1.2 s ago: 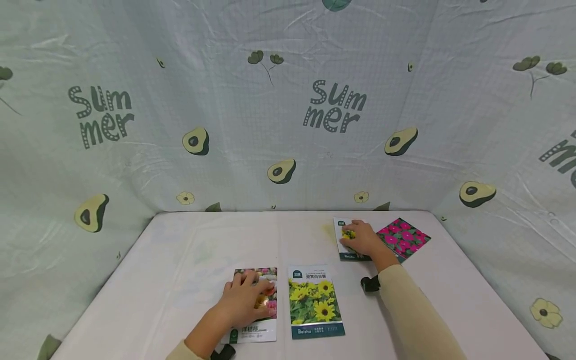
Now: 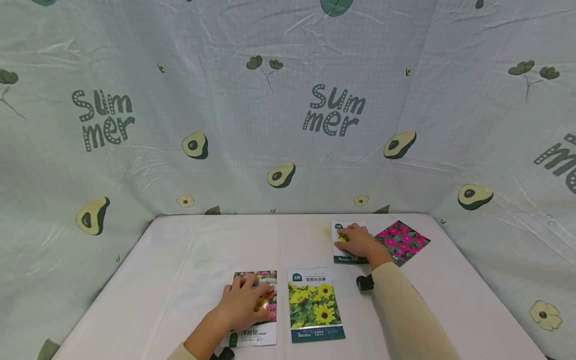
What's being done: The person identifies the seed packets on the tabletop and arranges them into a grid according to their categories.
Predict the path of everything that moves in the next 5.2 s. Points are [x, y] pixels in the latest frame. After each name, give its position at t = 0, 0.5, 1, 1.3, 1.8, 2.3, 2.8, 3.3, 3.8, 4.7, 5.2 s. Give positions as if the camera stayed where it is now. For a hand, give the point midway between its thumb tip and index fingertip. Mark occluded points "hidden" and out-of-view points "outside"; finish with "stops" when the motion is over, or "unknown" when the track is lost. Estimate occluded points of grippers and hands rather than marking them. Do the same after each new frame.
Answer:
white seed packet with yellow dandelions: [349, 241] [343, 239] [339, 239] [336, 239] [333, 239] [330, 239] [326, 239] [321, 239] [316, 238] [311, 239] [307, 238]
right hand: [333, 237] [327, 235] [322, 234] [321, 234] [316, 235] [313, 235] [309, 235] [305, 235] [300, 235] [294, 235] [290, 236]

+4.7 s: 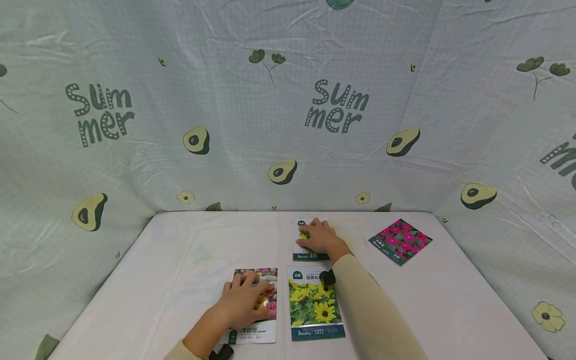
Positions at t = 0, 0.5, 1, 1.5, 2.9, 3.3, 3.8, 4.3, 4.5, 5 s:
white seed packet with yellow dandelions: [311, 239] [307, 238] [303, 239] [299, 239] [288, 239] [284, 239] [280, 239] [276, 238] [274, 238] [270, 238]
right hand: [294, 235] [290, 235] [287, 235] [283, 235] [272, 236] [268, 236] [264, 236] [262, 235] [261, 235] [257, 235]

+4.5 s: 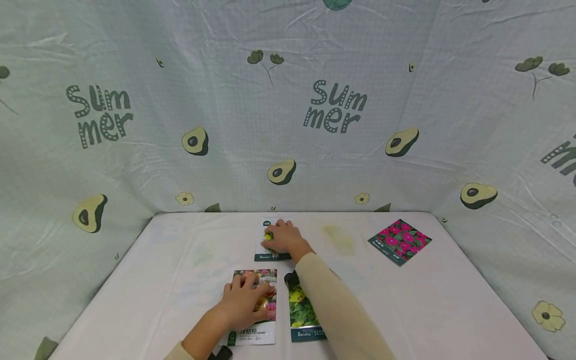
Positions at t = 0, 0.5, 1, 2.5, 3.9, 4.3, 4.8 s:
white seed packet with yellow dandelions: [274, 239] [270, 239] [266, 238] [260, 239] stops
right hand: [260, 237] [256, 236] [252, 236] [246, 237] [244, 238] [243, 233] [246, 228]

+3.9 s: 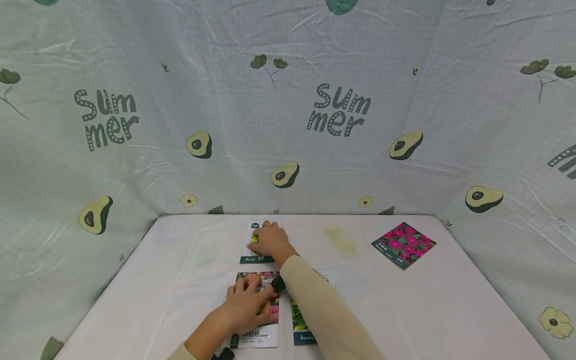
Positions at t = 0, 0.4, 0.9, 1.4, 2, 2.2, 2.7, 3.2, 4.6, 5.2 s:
right hand: [247, 240] [246, 235] [250, 231] [263, 223] [291, 221] [301, 223] [325, 228] [348, 234] [396, 237] [398, 236]

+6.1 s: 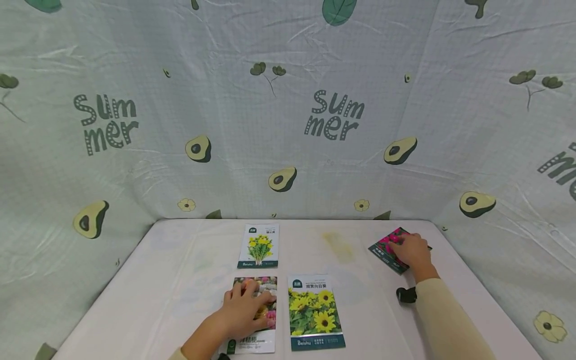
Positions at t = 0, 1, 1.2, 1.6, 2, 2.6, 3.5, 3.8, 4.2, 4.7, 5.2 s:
seed packet with magenta flowers: [400, 250] [401, 250] [400, 250] [400, 249] [399, 249] [399, 250] [397, 251] [395, 251] [392, 251] [388, 250] [385, 251]
right hand: [393, 241] [390, 241] [390, 241] [389, 239] [388, 240] [387, 240] [385, 242] [383, 242] [379, 242] [374, 242] [371, 242]

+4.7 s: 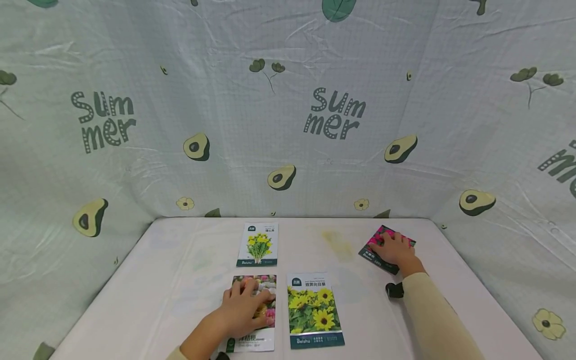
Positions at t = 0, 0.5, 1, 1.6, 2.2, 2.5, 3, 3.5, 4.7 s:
seed packet with magenta flowers: [388, 248] [385, 249] [382, 249] [378, 249] [374, 248] [371, 248] [367, 248] [363, 247] [351, 247]
right hand: [374, 240] [370, 240] [367, 240] [362, 241] [357, 240] unknown

